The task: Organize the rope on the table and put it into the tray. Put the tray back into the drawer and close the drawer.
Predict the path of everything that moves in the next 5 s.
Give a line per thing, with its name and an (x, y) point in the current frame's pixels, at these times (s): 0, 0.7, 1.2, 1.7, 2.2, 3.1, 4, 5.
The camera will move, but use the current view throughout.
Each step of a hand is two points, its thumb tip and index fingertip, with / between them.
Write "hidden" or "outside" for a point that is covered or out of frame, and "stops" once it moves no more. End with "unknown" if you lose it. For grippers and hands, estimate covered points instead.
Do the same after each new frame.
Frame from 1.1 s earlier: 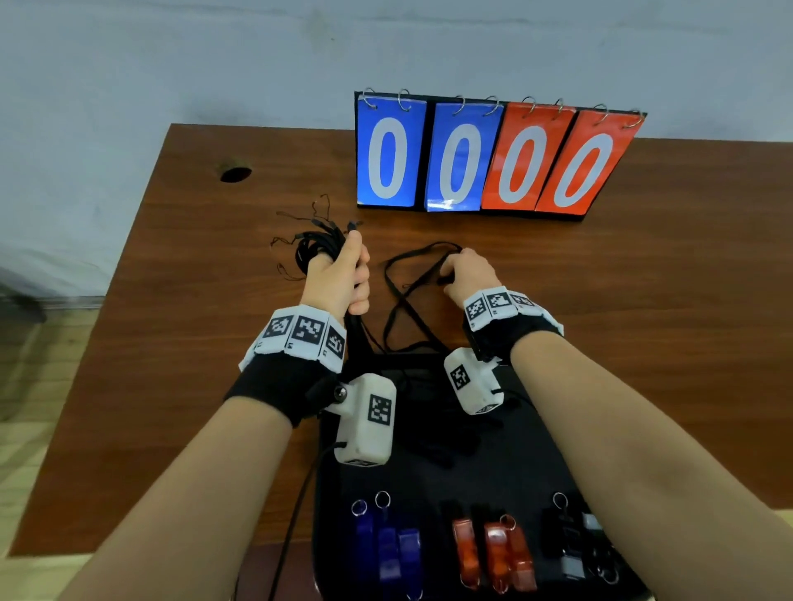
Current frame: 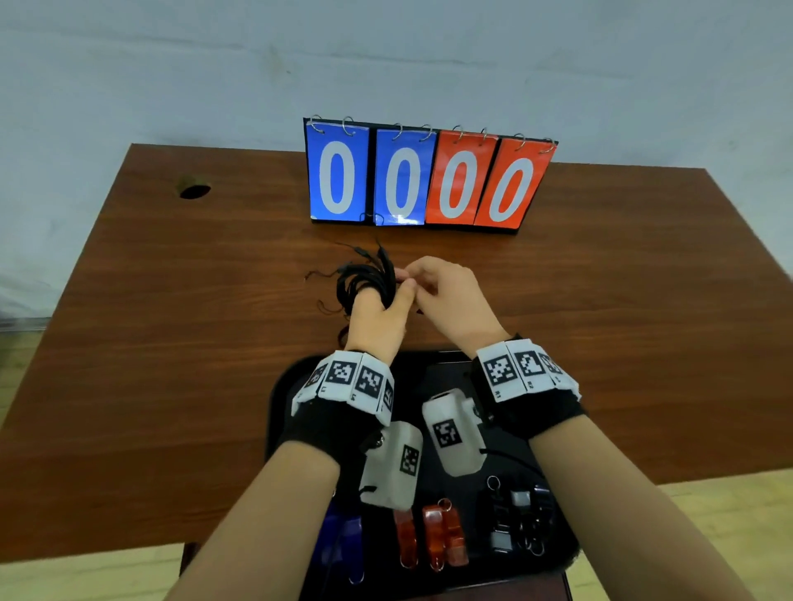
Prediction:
bundle of black ropes: (368, 297) (378, 298) (371, 309) (379, 320) (380, 314) (412, 350) (400, 376) (416, 391)
left hand: (407, 275)/(415, 279) (383, 257)/(401, 294) (384, 241)/(399, 280) (380, 252)/(403, 275) (404, 238)/(415, 277) (350, 349)/(347, 355) (312, 400)/(304, 408) (281, 452)/(272, 460)
right hand: (409, 281)/(398, 276) (416, 301)/(413, 302) (411, 324)/(412, 355) (407, 348)/(405, 362) (389, 340)/(381, 310) (489, 365)/(491, 358) (490, 416)/(467, 366) (547, 452)/(548, 450)

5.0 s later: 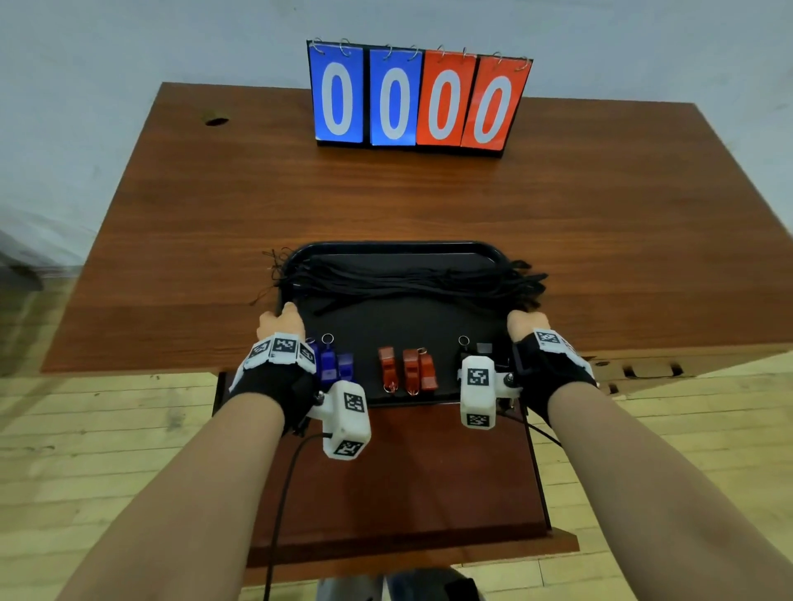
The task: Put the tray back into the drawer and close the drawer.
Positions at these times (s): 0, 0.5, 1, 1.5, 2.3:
black plastic tray: (400, 322) (394, 334) (391, 386) (409, 505) (375, 457)
left hand: (289, 304)/(283, 321) (285, 305)/(283, 311) (265, 358)/(265, 362) (265, 492)/(282, 508) (266, 455)/(259, 446)

